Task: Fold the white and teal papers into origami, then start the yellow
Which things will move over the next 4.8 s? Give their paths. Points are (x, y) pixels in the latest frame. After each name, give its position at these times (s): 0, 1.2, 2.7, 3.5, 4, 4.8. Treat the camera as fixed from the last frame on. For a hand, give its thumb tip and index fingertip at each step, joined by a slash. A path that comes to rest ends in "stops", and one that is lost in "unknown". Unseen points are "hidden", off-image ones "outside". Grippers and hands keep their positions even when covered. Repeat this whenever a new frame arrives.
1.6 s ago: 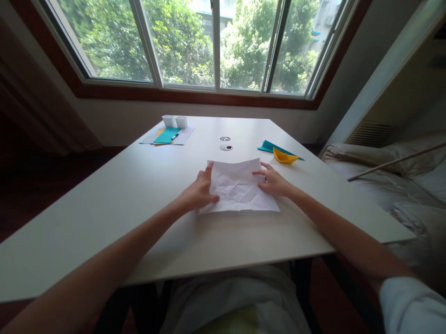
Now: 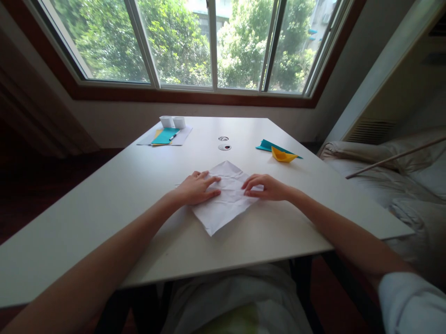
creased white paper sheet: (224, 195) (213, 195) stops
yellow origami paper: (283, 156) (267, 156) (237, 180) (237, 186) (227, 179) (224, 177)
left hand: (221, 190)/(221, 178) (217, 180)/(216, 172) (229, 188)/(235, 169) (232, 192)/(237, 188) (227, 179)/(229, 184) (225, 178)/(224, 185)
right hand: (249, 194)/(245, 195) (279, 156)/(275, 156) (248, 175)/(248, 175) (245, 180)/(244, 178) (240, 189)/(237, 182) (238, 197)/(230, 194)

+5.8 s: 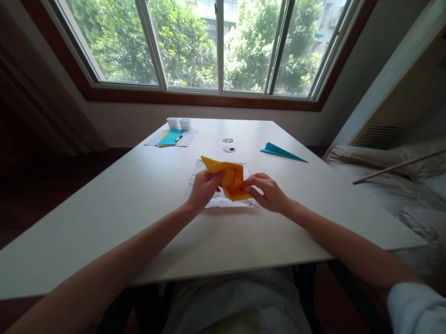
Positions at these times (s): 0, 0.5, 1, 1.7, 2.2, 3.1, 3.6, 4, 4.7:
yellow origami paper: (231, 178) (237, 180) (239, 182) (233, 182) (231, 181) (235, 198) (244, 193) stops
left hand: (228, 171)/(227, 175) (233, 175)/(232, 175) (234, 174)/(237, 175) (231, 175)/(236, 179) (224, 169)/(231, 173) (236, 181)/(235, 187) (237, 187)/(236, 178) (237, 195)/(237, 178) (236, 193)/(236, 180)
right hand: (247, 191)/(243, 189) (248, 181)/(244, 180) (249, 184)/(244, 184) (246, 182)/(244, 185) (250, 183)/(249, 187) (248, 192)/(243, 189) (250, 185)/(243, 181) (250, 184)/(248, 181) (255, 178)/(250, 176)

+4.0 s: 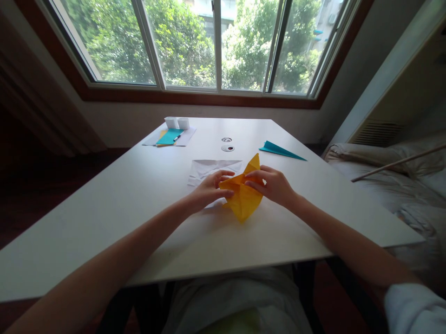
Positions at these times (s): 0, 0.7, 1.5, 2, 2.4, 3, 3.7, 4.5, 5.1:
yellow origami paper: (243, 193) (243, 192) (242, 194) (243, 193) (241, 190) (247, 200) (231, 178) (231, 181) (230, 167)
left hand: (235, 193)/(235, 176) (234, 192)/(234, 179) (234, 195)/(234, 179) (235, 192)/(234, 178) (231, 193)/(232, 179) (238, 186)/(238, 191) (222, 166)/(224, 174) (225, 172)/(223, 172) (207, 160)/(206, 158)
right hand: (248, 183)/(246, 179) (253, 177)/(249, 175) (247, 187)/(246, 188) (247, 185)/(248, 189) (246, 181)/(248, 185) (253, 171)/(251, 170) (250, 176)/(247, 163) (249, 180)/(246, 172) (256, 171)/(256, 165)

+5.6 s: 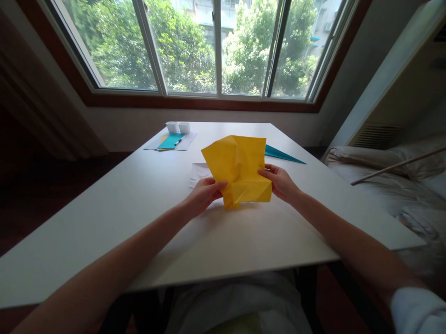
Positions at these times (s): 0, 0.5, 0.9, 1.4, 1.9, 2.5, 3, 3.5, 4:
yellow origami paper: (238, 170) (237, 165) (232, 162) (230, 161) (222, 180) (221, 187) (221, 186) (220, 187) (218, 183)
left hand: (228, 182)/(229, 179) (221, 175)/(219, 175) (216, 170)/(214, 169) (205, 165)/(200, 158) (198, 180)/(202, 178) (202, 189)/(201, 184) (207, 184)/(198, 175) (196, 192)/(199, 179) (228, 195)/(224, 187)
right hand: (258, 171)/(259, 167) (259, 170)/(258, 166) (253, 178)/(251, 169) (258, 174)/(261, 161) (249, 184)/(246, 181) (247, 192)/(244, 190) (248, 191)/(246, 188) (249, 193)/(247, 190) (248, 195)/(247, 192)

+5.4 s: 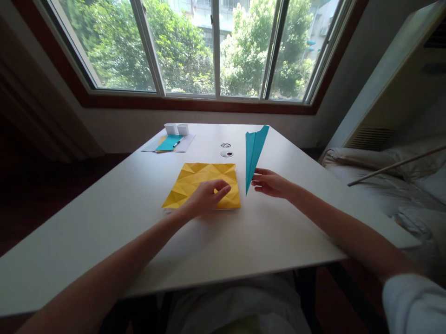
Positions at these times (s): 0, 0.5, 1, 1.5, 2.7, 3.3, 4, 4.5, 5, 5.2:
teal origami paper: (254, 152) (241, 157) (253, 163) (247, 165) (248, 162) (251, 163) (238, 158) (232, 157) (211, 181) (207, 185)
left hand: (232, 188)/(231, 191) (238, 192)/(231, 193) (241, 196)/(235, 195) (243, 197)/(238, 187) (230, 181)/(223, 173) (234, 185)/(235, 179) (228, 181)/(220, 181) (205, 170)/(206, 162) (179, 187)/(188, 184) (174, 200)/(184, 195)
right hand: (251, 177)/(246, 173) (247, 185)/(244, 181) (249, 182)/(248, 184) (248, 183)/(254, 177) (246, 189)/(247, 184) (248, 189)/(243, 181) (254, 181)/(251, 178) (259, 174)/(273, 158) (234, 194)/(227, 187) (232, 202)/(225, 195)

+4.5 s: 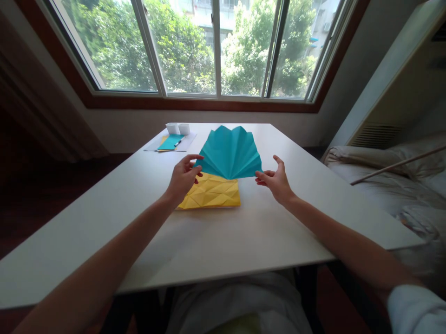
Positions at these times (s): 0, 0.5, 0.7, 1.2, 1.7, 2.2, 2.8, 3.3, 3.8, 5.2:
creased white paper sheet: (173, 206) (173, 206) (173, 206) (173, 206) (173, 206) (173, 206) (173, 206) (252, 179) (230, 166) hidden
yellow origami paper: (208, 191) (208, 191) (208, 191) (208, 191) (208, 191) (208, 191) (208, 191) (196, 169) (203, 168) hidden
teal origami paper: (230, 154) (209, 179) (206, 182) (205, 184) (199, 188) (204, 186) (208, 184) (214, 188) (217, 196) hidden
left hand: (204, 168)/(204, 159) (179, 185)/(187, 181) (174, 197)/(183, 193) (168, 200)/(184, 188) (177, 206)/(178, 201) (192, 198)/(191, 198) (205, 188)/(211, 180) (221, 193)/(216, 177) (221, 200)/(213, 182) unknown
right hand: (257, 171)/(272, 155) (232, 191)/(225, 184) (230, 199)/(224, 192) (231, 201)/(225, 193) (229, 208)/(227, 202) (226, 207)/(225, 202) (226, 211)/(224, 203) (225, 211)/(222, 211) (229, 198)/(224, 180) (259, 190)/(253, 171)

